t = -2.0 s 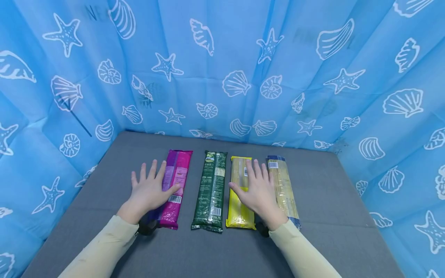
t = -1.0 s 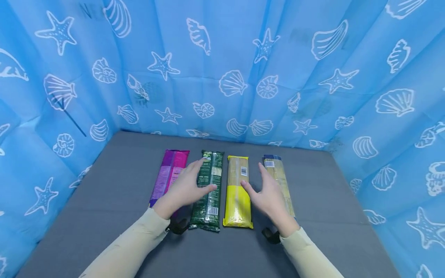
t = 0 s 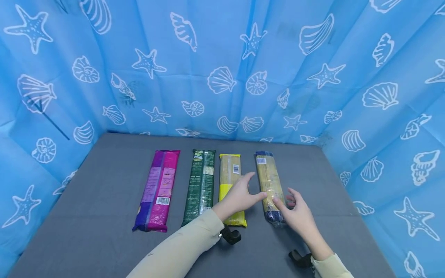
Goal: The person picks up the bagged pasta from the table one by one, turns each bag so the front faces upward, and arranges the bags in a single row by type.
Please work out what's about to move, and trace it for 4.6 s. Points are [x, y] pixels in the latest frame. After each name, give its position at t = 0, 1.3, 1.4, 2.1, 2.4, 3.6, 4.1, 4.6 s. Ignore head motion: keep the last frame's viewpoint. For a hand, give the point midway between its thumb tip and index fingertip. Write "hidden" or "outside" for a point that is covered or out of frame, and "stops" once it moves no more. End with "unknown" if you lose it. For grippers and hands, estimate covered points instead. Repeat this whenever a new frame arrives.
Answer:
clear and blue pasta bag: [270, 188] [271, 188] [270, 187] [268, 183] [261, 180] [240, 183] [247, 187] [261, 182]
left hand: [265, 182] [272, 197] [271, 197] [266, 183] [258, 174] [241, 172] [249, 177] [260, 183]
right hand: [286, 192] [278, 200] [278, 199] [276, 194] [271, 195] [259, 198] [264, 198] [276, 189]

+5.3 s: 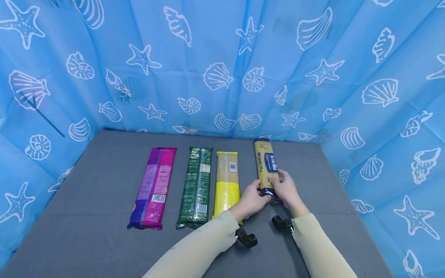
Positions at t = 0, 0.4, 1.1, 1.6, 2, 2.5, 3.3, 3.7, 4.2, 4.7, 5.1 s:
yellow pasta bag: [227, 185] [227, 185] [227, 185] [227, 185] [227, 185] [228, 186] [230, 187] [233, 186] [234, 176] [230, 163] [224, 167]
left hand: [271, 188] [270, 189] [236, 169] [223, 172] [224, 177] [227, 180] [229, 180] [230, 179] [228, 172] [229, 163] [227, 164]
right hand: [280, 173] [278, 174] [260, 170] [245, 182] [240, 191] [240, 193] [238, 194] [240, 190] [243, 180] [241, 180] [236, 187]

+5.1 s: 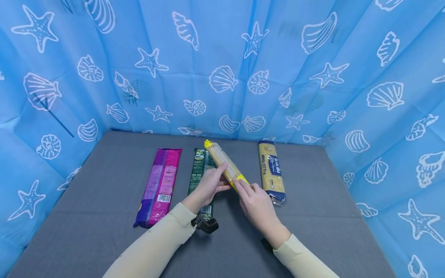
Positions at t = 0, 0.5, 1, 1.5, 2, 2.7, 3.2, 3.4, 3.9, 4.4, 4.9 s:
yellow pasta bag: [229, 168] [223, 169] [224, 180] [227, 184] [237, 179] [250, 164] [251, 166] stops
left hand: [231, 165] [226, 167] [221, 163] [223, 165] [232, 174] [250, 182] [250, 183] [251, 184] [248, 185] [218, 170] [201, 172]
right hand: [241, 188] [236, 192] [242, 188] [240, 192] [250, 187] [262, 169] [260, 173] [257, 176] [256, 175] [236, 173] [221, 181]

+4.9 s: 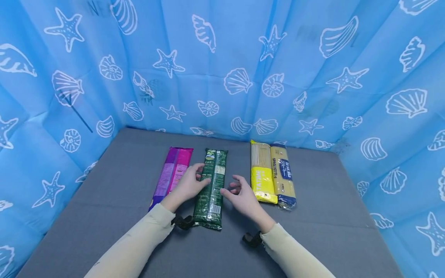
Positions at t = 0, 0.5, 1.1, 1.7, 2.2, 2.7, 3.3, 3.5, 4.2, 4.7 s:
green Olivoilà pasta bag: [211, 188] [212, 187] [214, 189] [217, 185] [219, 180] [221, 169] [214, 158] [211, 163] [208, 167] [212, 175]
left hand: [212, 172] [210, 174] [213, 174] [214, 168] [214, 162] [215, 157] [214, 152] [211, 151] [204, 153] [209, 153]
right hand: [232, 182] [223, 189] [222, 192] [223, 184] [227, 178] [229, 174] [227, 174] [221, 180] [220, 186] [228, 187]

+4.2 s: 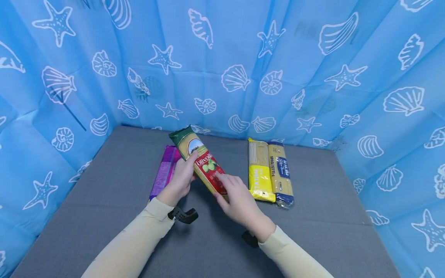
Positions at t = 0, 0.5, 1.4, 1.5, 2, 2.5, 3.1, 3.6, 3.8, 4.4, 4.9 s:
green Olivoilà pasta bag: [206, 166] [210, 174] [224, 169] [226, 168] [234, 167] stops
left hand: [201, 151] [206, 152] [219, 168] [221, 169] [235, 182] [235, 181] [233, 185] [225, 185] [212, 177] [178, 156] [176, 160]
right hand: [218, 186] [226, 186] [236, 177] [238, 174] [244, 173] [244, 172] [243, 176] [237, 170] [231, 169] [195, 182] [179, 192]

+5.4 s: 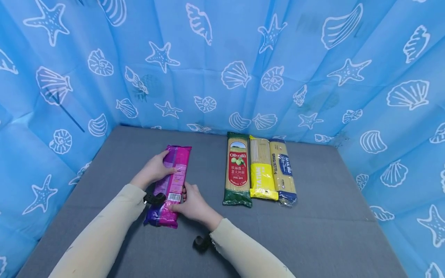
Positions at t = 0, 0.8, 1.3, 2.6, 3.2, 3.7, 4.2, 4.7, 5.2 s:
pink and purple pasta bag: [170, 185] [176, 189] [187, 184] [203, 160] [192, 160] [191, 164] [194, 173] [198, 179] [203, 178]
left hand: [176, 160] [177, 162] [186, 157] [194, 142] [188, 145] [186, 149] [186, 149] [193, 153] [201, 168]
right hand: [179, 194] [182, 189] [196, 183] [213, 167] [204, 174] [199, 184] [209, 180] [212, 187] [216, 186]

